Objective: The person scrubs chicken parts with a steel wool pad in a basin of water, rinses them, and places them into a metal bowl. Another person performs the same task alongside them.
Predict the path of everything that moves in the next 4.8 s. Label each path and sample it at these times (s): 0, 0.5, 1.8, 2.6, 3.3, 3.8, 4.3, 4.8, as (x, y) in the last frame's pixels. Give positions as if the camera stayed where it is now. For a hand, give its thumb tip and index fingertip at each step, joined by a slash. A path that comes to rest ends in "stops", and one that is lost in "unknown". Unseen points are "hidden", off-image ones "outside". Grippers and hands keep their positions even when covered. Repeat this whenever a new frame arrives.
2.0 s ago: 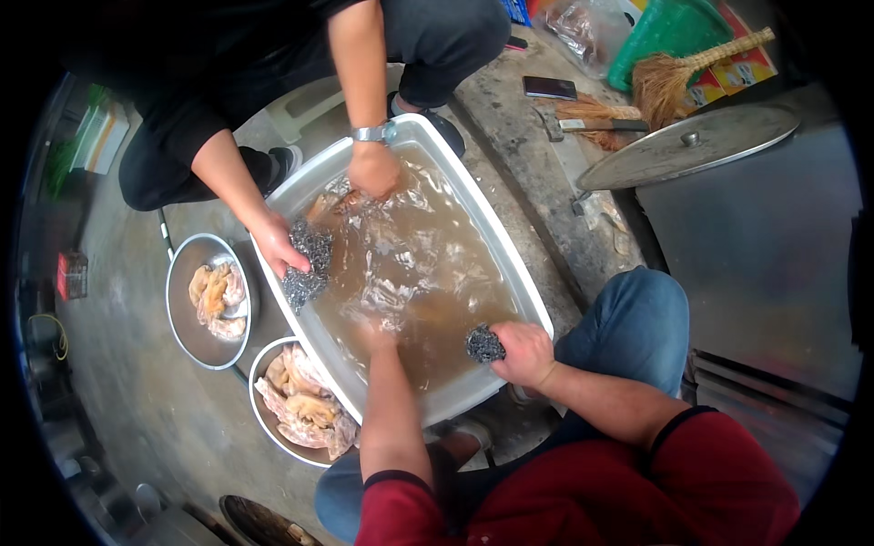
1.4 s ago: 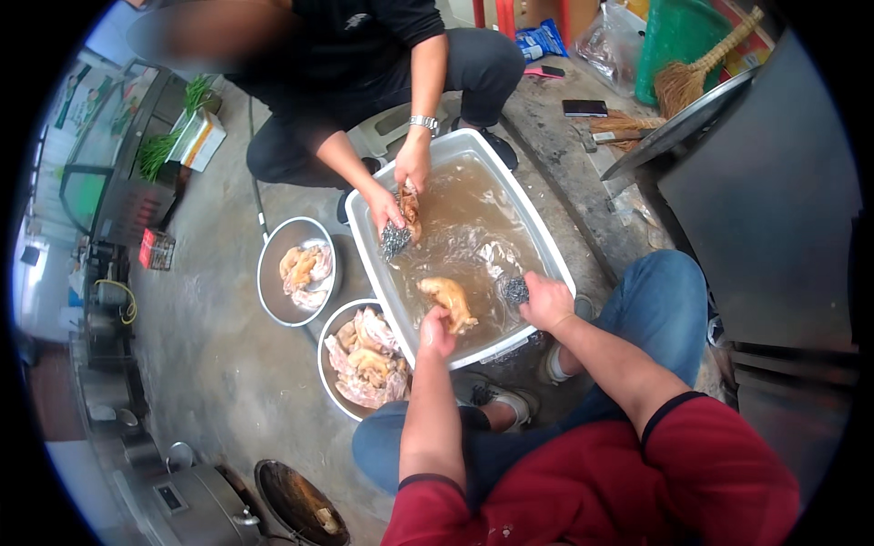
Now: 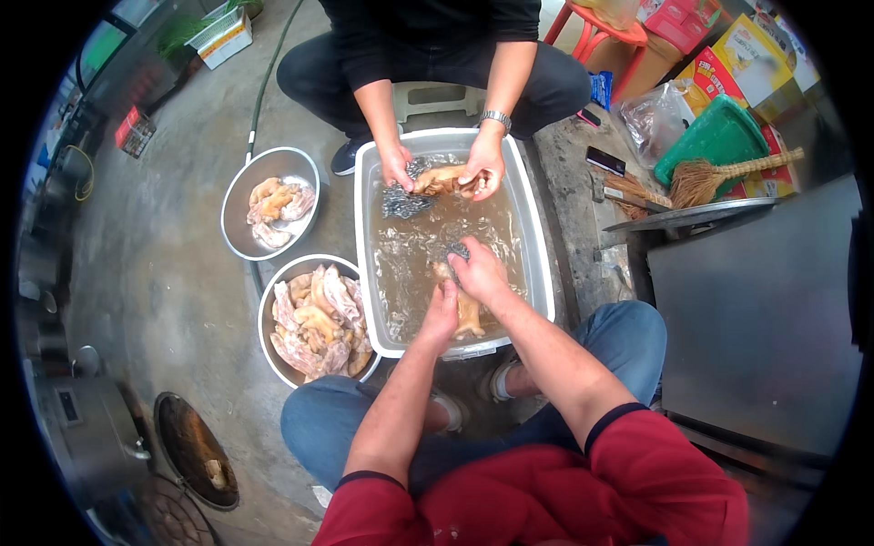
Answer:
yellowish raw chicken piece: (464, 308) (463, 308) (440, 300) (467, 314) (443, 287) (444, 305) (448, 306) (469, 284)
steel wool pad: (457, 254) (463, 265) (460, 294) (452, 268) (504, 283) (466, 289) (429, 259) (489, 295)
left hand: (449, 280)/(450, 276) (481, 316)/(454, 279) (456, 310)/(452, 284) (472, 325)/(471, 294) (456, 307)/(451, 273) (456, 327)/(460, 307) (455, 324)/(458, 297) (478, 299)/(463, 260)
right hand: (451, 259)/(463, 243) (452, 273)/(464, 251) (452, 300)/(460, 273) (430, 272)/(440, 240) (495, 272)/(496, 259) (449, 289)/(454, 263) (410, 261)/(414, 237) (491, 276)/(477, 272)

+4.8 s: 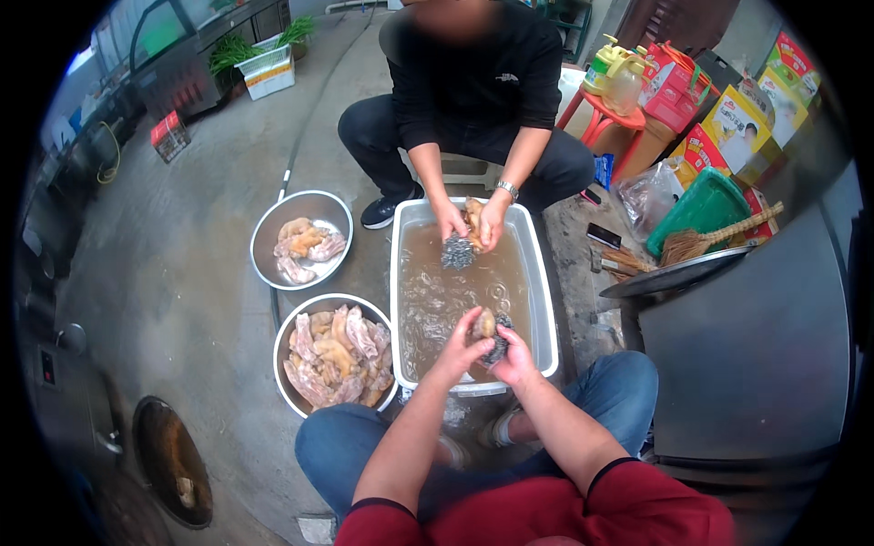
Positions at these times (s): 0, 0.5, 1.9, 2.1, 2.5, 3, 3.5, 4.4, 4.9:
yellowish raw chicken piece: (483, 329) (468, 341) (469, 307) (454, 298) (448, 280) (435, 277) (429, 279) (411, 281) (408, 285)
steel wool pad: (497, 343) (502, 326) (529, 304) (489, 313) (482, 310) (475, 283) (471, 280) (455, 282) (451, 294)
left hand: (492, 341)/(478, 309) (455, 320)/(475, 321) (449, 293)/(480, 288) (434, 285)/(465, 275) (423, 269)/(448, 246) (418, 281)/(427, 246) (414, 283)/(413, 246) (399, 284)/(386, 252) (389, 283)/(385, 253)
right hand: (501, 326)/(487, 323) (491, 322)/(504, 306) (523, 296)/(539, 279) (485, 319)/(509, 289) (490, 318)/(501, 277) (450, 331)/(452, 305) (457, 329)/(460, 316) (451, 320)/(453, 316) (480, 311)/(483, 305)

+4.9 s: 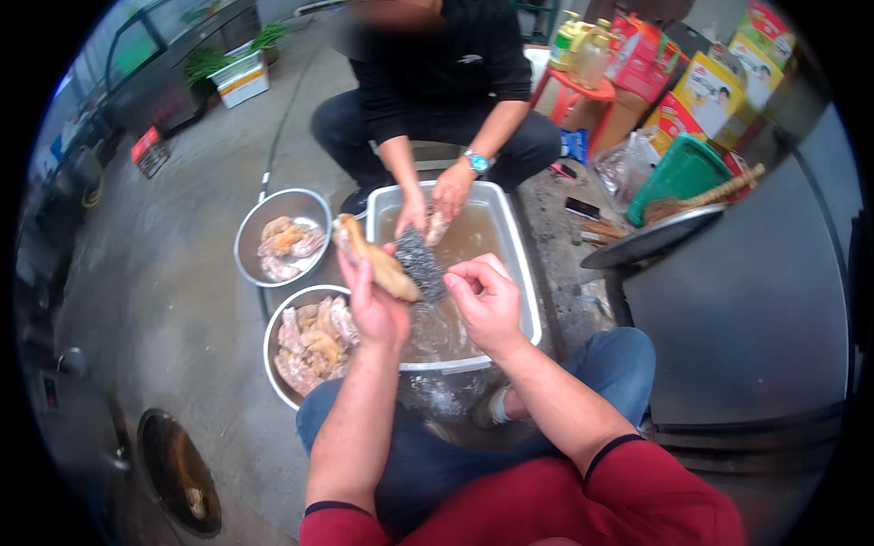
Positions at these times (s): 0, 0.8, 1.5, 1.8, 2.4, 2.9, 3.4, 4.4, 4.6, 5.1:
yellowish raw chicken piece: (378, 262) (381, 266) (382, 266) (385, 266) (381, 267) (381, 268) (381, 271) (384, 271) (378, 271) (360, 277)
steel wool pad: (421, 268) (420, 279) (420, 278) (422, 280) (419, 280) (419, 281) (417, 283) (422, 281) (417, 280) (403, 283)
left hand: (358, 261)/(355, 235) (360, 258)/(364, 239) (364, 259)/(368, 239) (361, 256)/(371, 239) (362, 259)/(366, 240) (361, 260)/(367, 240) (360, 262)/(363, 242) (358, 260)/(369, 242) (360, 264)/(361, 245) (342, 271)/(343, 247)
right hand: (448, 280)/(451, 274) (709, 204)/(709, 204) (706, 208)/(705, 206) (706, 212)/(706, 205) (699, 240)/(707, 208) (705, 242)/(713, 209) (703, 239)/(706, 201) (654, 280)/(640, 247) (639, 303)/(623, 265) (630, 287)/(624, 282)

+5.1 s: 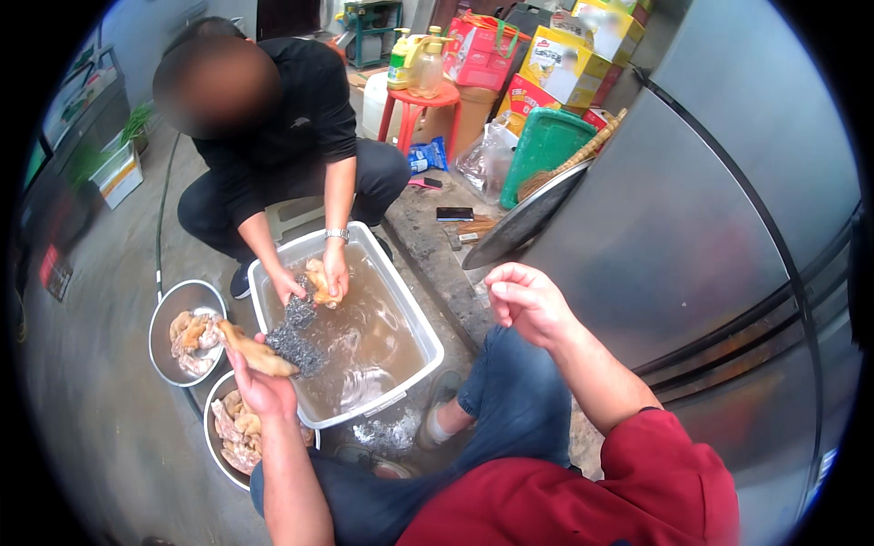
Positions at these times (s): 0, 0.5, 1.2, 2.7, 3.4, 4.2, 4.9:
yellowish raw chicken piece: (255, 355) (270, 350) (303, 324) (315, 339) (328, 373) (346, 396) (350, 376)
steel wool pad: (294, 348) (307, 351) (341, 333) (351, 342) (376, 356) (329, 360) (345, 339)
left hand: (237, 354)/(233, 331) (248, 346)/(251, 325) (283, 316)/(300, 299) (298, 341)/(303, 313) (310, 364)/(325, 355) (322, 363)/(339, 362) (364, 385)/(342, 356)
right hand: (496, 285)/(490, 281) (550, 216)/(548, 221) (536, 200)/(534, 205) (348, 371)/(347, 327) (383, 378)/(379, 358) (331, 362)/(334, 343) (345, 352)/(350, 329)

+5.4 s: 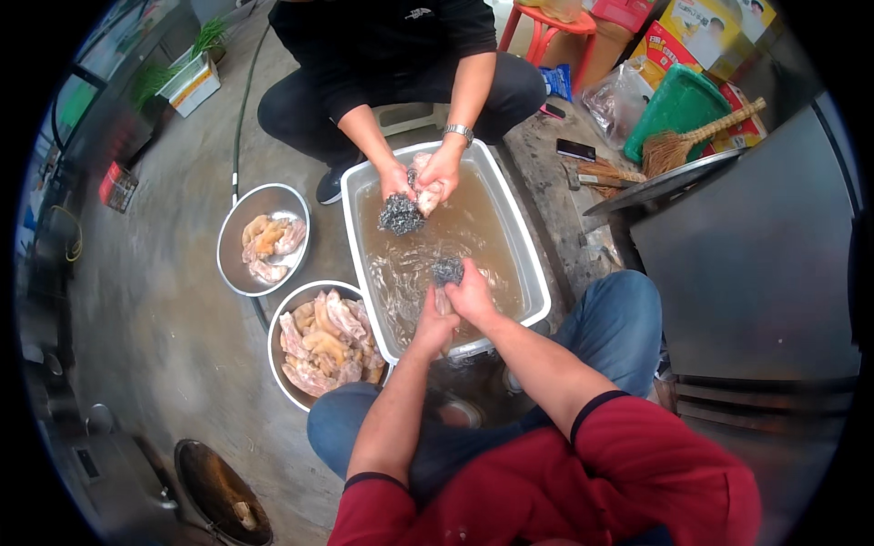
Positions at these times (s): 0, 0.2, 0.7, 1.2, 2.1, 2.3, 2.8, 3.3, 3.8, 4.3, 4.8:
yellowish raw chicken piece: (442, 303) (449, 316) (426, 306) (438, 313) (425, 309) (427, 326) (427, 325) (415, 299) (417, 308) stops
steel wool pad: (448, 272) (473, 261) (457, 286) (450, 268) (458, 284) (429, 294) (429, 287) (474, 288) (452, 289) (450, 287) (447, 301)
left hand: (457, 321)/(437, 285) (453, 311)/(456, 294) (416, 298)/(429, 290) (426, 297)/(439, 298) (416, 300)/(429, 300) (418, 301)/(430, 301) (419, 301)/(431, 300) (403, 296)/(405, 289) (423, 311)/(416, 292) (422, 318)/(408, 295) (418, 318)/(410, 299)
right hand: (449, 284)/(460, 263) (470, 276)/(486, 260) (452, 296)/(452, 282) (441, 281)/(449, 267) (453, 290)/(455, 276) (429, 304)/(436, 281) (429, 301)/(441, 280) (465, 284)/(459, 282) (444, 288)/(450, 279) (442, 291)/(442, 282) (446, 299)/(444, 289)

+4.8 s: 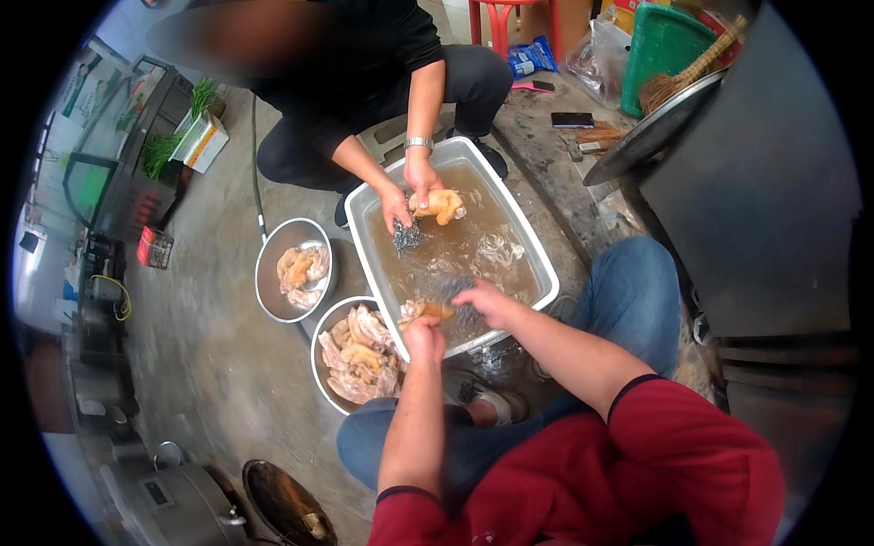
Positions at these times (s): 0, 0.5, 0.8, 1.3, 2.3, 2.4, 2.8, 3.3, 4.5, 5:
yellowish raw chicken piece: (426, 311) (430, 316) (427, 317) (422, 321) (420, 309) (416, 312) (408, 314) (428, 309) (462, 343) (444, 318)
steel wool pad: (459, 298) (487, 273) (492, 280) (445, 293) (455, 291) (451, 287) (499, 283) (462, 281) (444, 323) (489, 263)
left hand: (434, 318)/(424, 301) (421, 315)/(423, 304) (414, 311)/(419, 304) (420, 317)/(419, 304) (423, 316)/(418, 304) (418, 319)/(414, 306) (392, 312)/(399, 298) (416, 301)/(429, 298) (459, 311)/(465, 320) (437, 306)/(448, 307)
right hand: (457, 296)/(456, 287) (497, 284)/(501, 268) (485, 289)/(488, 282) (447, 305)/(456, 285) (451, 299)/(453, 284) (448, 300)/(450, 285) (506, 292)/(506, 272) (460, 291)/(456, 271) (462, 330)/(446, 313) (493, 279)/(498, 257)

